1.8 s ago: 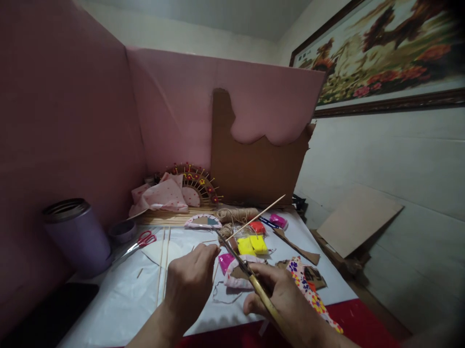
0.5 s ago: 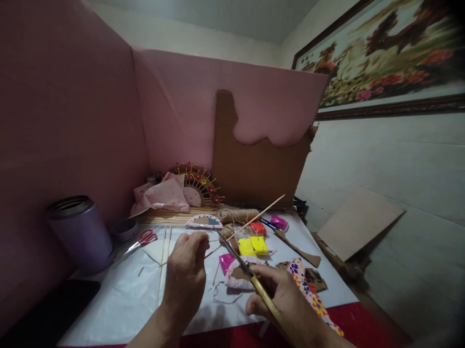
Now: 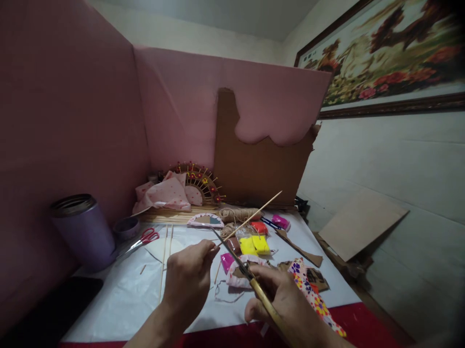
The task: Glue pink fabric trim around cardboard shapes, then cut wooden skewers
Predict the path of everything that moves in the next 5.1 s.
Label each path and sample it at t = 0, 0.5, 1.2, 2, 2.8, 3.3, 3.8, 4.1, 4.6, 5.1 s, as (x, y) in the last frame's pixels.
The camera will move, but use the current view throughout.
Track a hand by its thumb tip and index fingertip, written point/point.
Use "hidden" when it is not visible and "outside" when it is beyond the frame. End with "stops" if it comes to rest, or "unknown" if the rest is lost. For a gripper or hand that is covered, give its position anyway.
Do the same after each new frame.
gold-handled scissors: (250, 276) (252, 276) (253, 284) (211, 287) (210, 297) stops
pointed wooden skewer: (243, 225) (247, 224) (238, 222) (207, 207) (244, 241) (245, 245) (243, 245) (244, 249) (243, 255) (250, 247)
left hand: (215, 249)/(214, 264) (223, 249)/(221, 254) (218, 268)/(210, 269) (200, 229)/(197, 234) (217, 256)/(218, 261) (219, 256)/(218, 263) (216, 254)/(212, 267) (216, 254)/(211, 270) (215, 255)/(215, 264) (218, 250)/(214, 264)
right hand: (245, 306)/(246, 293) (249, 310)/(249, 295) (246, 333)/(250, 302) (227, 304)/(222, 294) (233, 248)/(225, 242) (233, 251)/(228, 247) (230, 249)/(227, 251) (229, 250)/(228, 253) (230, 250)/(231, 258) (238, 236)/(240, 248)

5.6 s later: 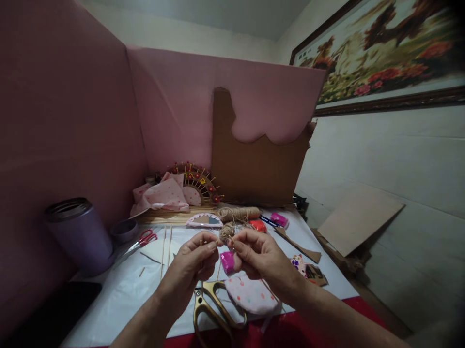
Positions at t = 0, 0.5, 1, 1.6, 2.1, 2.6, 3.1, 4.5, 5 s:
pointed wooden skewer: (243, 257) (187, 295) (193, 291) (210, 298) (215, 264) (210, 256) (206, 248) (244, 259) (258, 244)
pink fabric-covered cardboard semicircle: (251, 292) (251, 292) (257, 290) (255, 271) (268, 271) stops
left hand: (218, 242)/(218, 247) (200, 224)/(200, 244) (195, 222)/(196, 240) (211, 235)/(211, 239) (209, 231)/(212, 242) (244, 273)/(251, 258) (213, 234)/(210, 240) (253, 297)/(251, 311) (259, 286)/(260, 285)
right hand: (232, 239)/(234, 249) (248, 261)/(245, 268) (266, 284)/(253, 276) (253, 250)/(245, 250) (220, 270)/(223, 287) (246, 264)/(240, 265) (242, 287)/(234, 282) (239, 260)/(248, 276) (258, 223)/(264, 238)

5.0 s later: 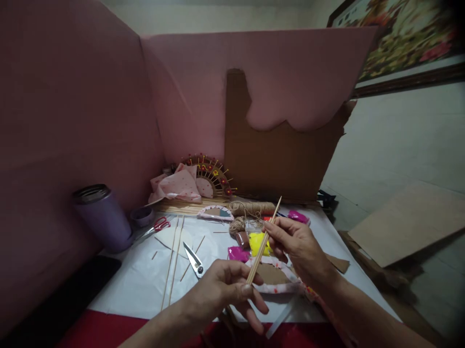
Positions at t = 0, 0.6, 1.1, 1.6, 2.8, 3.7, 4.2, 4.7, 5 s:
gold-handled scissors: (201, 273) (201, 273) (201, 273) (201, 273) (226, 266) (251, 258) (251, 261) (248, 263) (248, 265)
pointed wooden skewer: (264, 244) (261, 246) (253, 248) (254, 250) (182, 208) (225, 228) (224, 231) (224, 235) (224, 237)
left hand: (260, 291)/(263, 289) (259, 294)/(265, 287) (248, 263)/(244, 279) (249, 261)/(246, 279) (186, 212)/(187, 219) (220, 235)/(220, 249) (220, 240)/(217, 252) stops
right hand: (265, 221)/(272, 237) (262, 223)/(270, 240) (246, 252)/(253, 272) (248, 247)/(254, 263) (221, 283)/(226, 252) (250, 279)/(245, 253) (251, 282)/(245, 255) (248, 285)/(244, 260) (245, 287)/(244, 268)

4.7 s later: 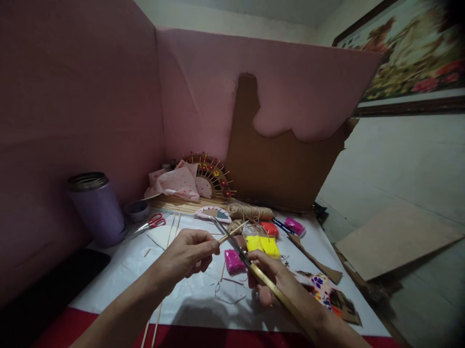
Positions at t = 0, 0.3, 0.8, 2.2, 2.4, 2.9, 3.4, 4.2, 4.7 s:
left hand: (223, 241)/(218, 254) (223, 243)/(218, 254) (223, 242)/(219, 252) (219, 241)/(209, 260) (221, 239)/(207, 256) (220, 239)/(215, 251) (220, 250)/(208, 255) (217, 247)/(206, 254) (215, 240)/(208, 257)
right hand: (249, 289)/(243, 263) (245, 291)/(243, 272) (248, 289)/(242, 269) (251, 295)/(242, 275) (244, 299)/(244, 280) (238, 300)/(245, 273) (235, 317)/(246, 282) (241, 320)/(244, 282) (236, 311)/(244, 282)

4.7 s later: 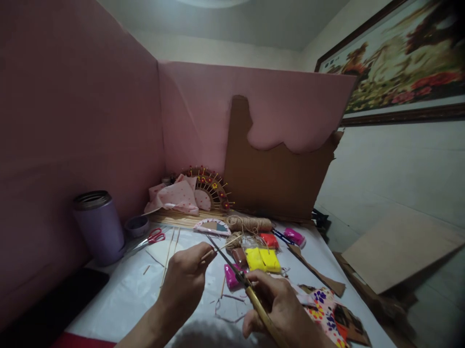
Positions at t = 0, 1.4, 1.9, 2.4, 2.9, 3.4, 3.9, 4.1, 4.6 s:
gold-handled scissors: (247, 286) (249, 285) (247, 285) (246, 276) (208, 287) (211, 300) stops
pointed wooden skewer: (222, 247) (222, 241) (222, 243) (201, 228) (204, 229) (219, 245) (225, 254) (227, 257) (229, 258)
short wooden skewer pieces: hidden (193, 281) (192, 281) (182, 268) (177, 262) (199, 270) (211, 277) stops
left hand: (214, 254)/(208, 272) (220, 252)/(209, 266) (217, 255)/(206, 266) (205, 234)/(199, 245) (205, 237)/(200, 248) (212, 255)/(214, 262) (218, 263)/(219, 269) (218, 263)/(219, 271) (219, 263)/(216, 277)
right hand: (237, 329)/(244, 297) (238, 338)/(247, 295) (240, 343)/(247, 297) (237, 302)/(243, 277) (215, 298)/(215, 289) (230, 251)/(222, 237) (233, 255)/(226, 251) (235, 257)/(228, 256) (232, 259)/(227, 259)

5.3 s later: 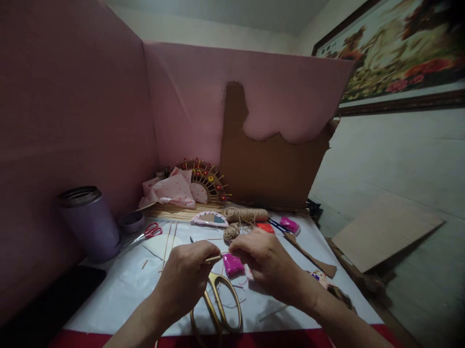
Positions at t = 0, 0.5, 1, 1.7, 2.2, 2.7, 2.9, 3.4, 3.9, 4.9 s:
pointed wooden skewer: (232, 251) (242, 257) (234, 249) (236, 239) (243, 242) (244, 241) (245, 239) (258, 244) (258, 245) (250, 263)
short wooden skewer pieces: (211, 259) (197, 264) (198, 266) (208, 232) (214, 234) (186, 233) (181, 247) (186, 250) (184, 252) (176, 272)
left hand: (213, 256)/(218, 263) (222, 272)/(214, 285) (215, 240)/(214, 251) (216, 217)/(217, 231) (227, 232)/(228, 227) (196, 235)/(195, 231) (188, 250)/(185, 244) (185, 255)/(182, 247) (183, 262)/(178, 257) (163, 267)/(158, 275)
right hand: (243, 254)/(233, 258) (243, 260)/(241, 270) (234, 252)/(226, 251) (238, 247)/(231, 247) (246, 245)/(238, 248) (248, 243)/(240, 247) (253, 242)/(244, 245) (262, 244)/(253, 249) (264, 249)/(253, 255) (243, 242)/(242, 267)

